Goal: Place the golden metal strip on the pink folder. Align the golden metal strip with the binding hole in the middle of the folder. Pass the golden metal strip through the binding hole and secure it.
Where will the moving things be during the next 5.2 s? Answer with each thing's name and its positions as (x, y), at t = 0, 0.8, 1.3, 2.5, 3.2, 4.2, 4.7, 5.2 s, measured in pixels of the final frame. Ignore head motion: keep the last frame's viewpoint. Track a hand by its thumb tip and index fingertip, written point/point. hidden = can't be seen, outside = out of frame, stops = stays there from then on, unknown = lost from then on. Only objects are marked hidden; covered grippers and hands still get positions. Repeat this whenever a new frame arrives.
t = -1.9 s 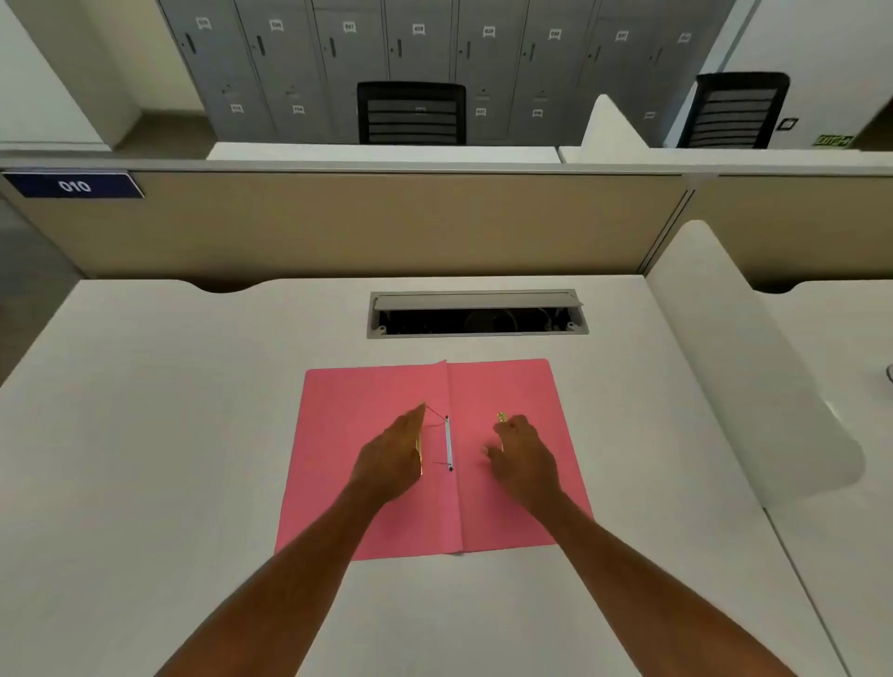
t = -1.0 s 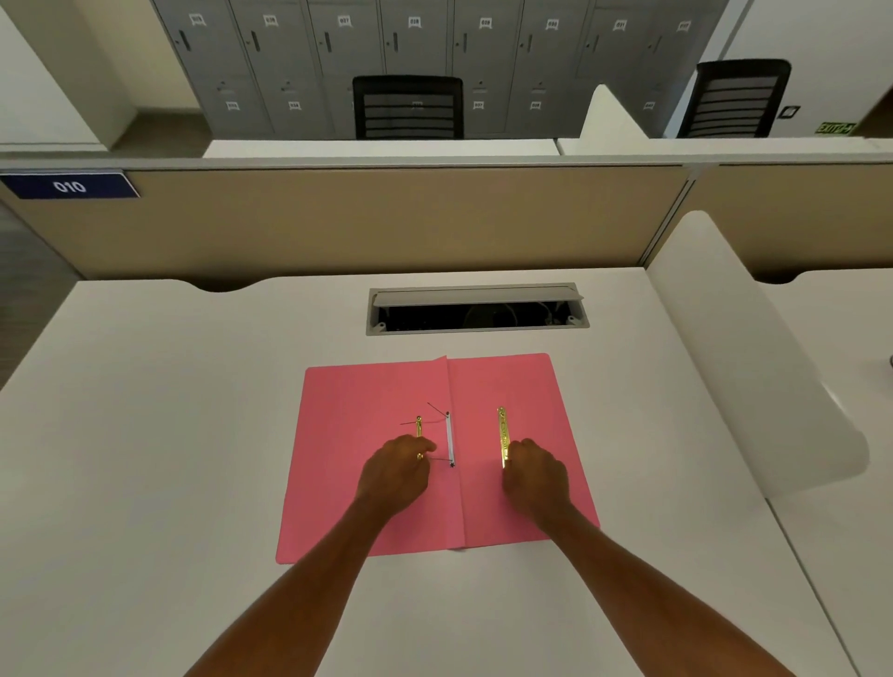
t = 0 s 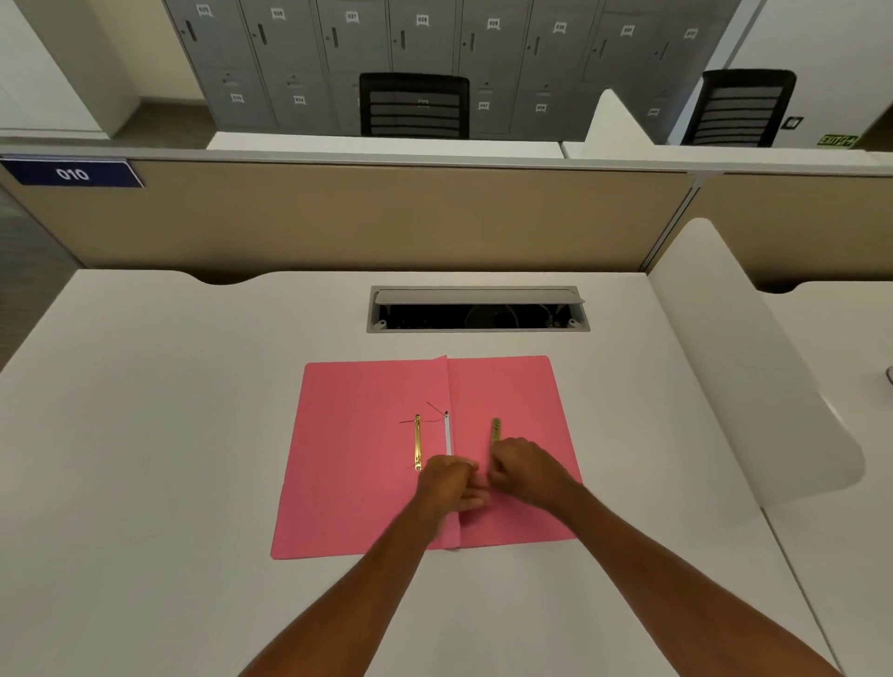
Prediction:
golden slotted metal strip: (495, 441) (448, 430) (449, 425) (449, 430) (449, 428) (444, 425) (445, 435) (447, 438)
left hand: (473, 469)/(481, 470) (452, 465)/(455, 464) (405, 448)/(436, 456) (414, 442)/(454, 459) (405, 391)/(441, 404) (410, 392)/(445, 410) (418, 427)/(423, 414) (438, 454)/(448, 426)
right hand: (498, 467)/(505, 471) (464, 463)/(463, 463) (463, 462)/(459, 461) (457, 466)/(455, 463) (454, 468)/(454, 461) (452, 466)/(449, 462) (459, 471)/(455, 464) (459, 469)/(456, 467)

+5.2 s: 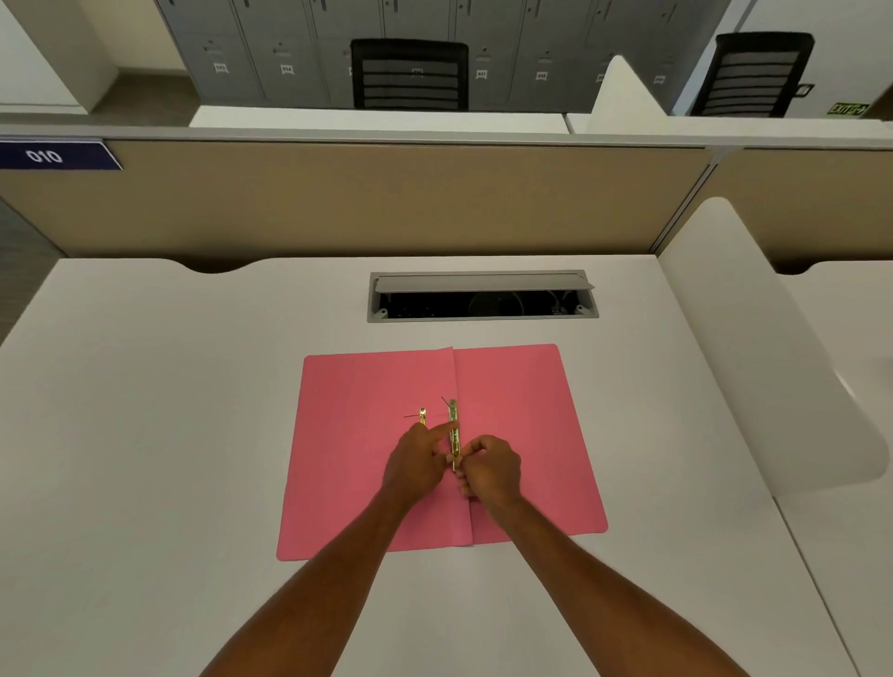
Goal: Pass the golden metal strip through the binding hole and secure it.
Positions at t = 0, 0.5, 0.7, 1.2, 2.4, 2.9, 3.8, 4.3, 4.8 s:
right hand: (467, 465)/(464, 462) (479, 463)/(465, 463) (482, 464)/(466, 464) (453, 457)/(457, 470) (479, 473)/(467, 470) (462, 475)/(467, 483) (469, 390)/(462, 386) (458, 388)/(454, 383) (456, 394)/(459, 386)

